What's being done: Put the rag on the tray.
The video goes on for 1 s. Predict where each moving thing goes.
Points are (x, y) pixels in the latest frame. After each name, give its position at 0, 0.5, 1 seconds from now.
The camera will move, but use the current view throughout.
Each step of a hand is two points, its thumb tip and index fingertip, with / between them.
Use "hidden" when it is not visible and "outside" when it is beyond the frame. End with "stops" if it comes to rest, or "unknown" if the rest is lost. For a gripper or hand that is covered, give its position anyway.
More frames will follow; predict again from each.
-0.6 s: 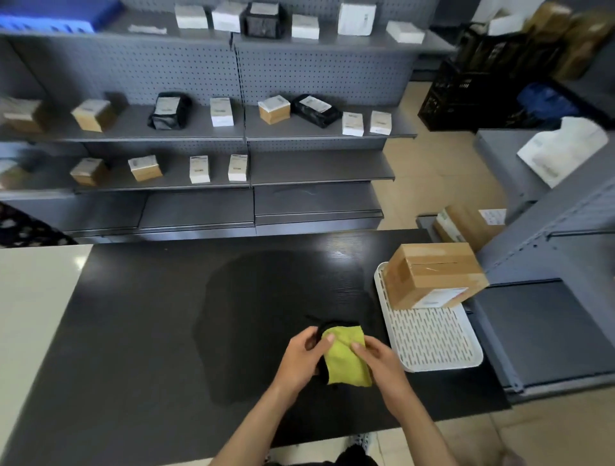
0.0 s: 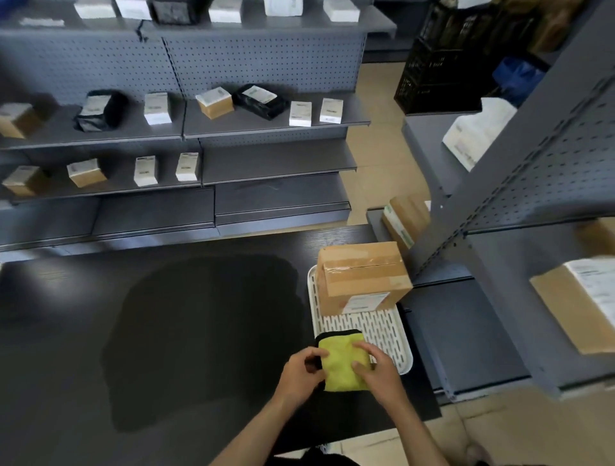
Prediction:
yellow-green rag with black edge: (343, 361) (364, 351) (365, 352)
left hand: (326, 377)/(330, 359) (342, 368)/(349, 345) (354, 365)/(352, 333)
right hand: (354, 367)/(349, 348) (380, 368)/(371, 334) (373, 387)/(376, 351)

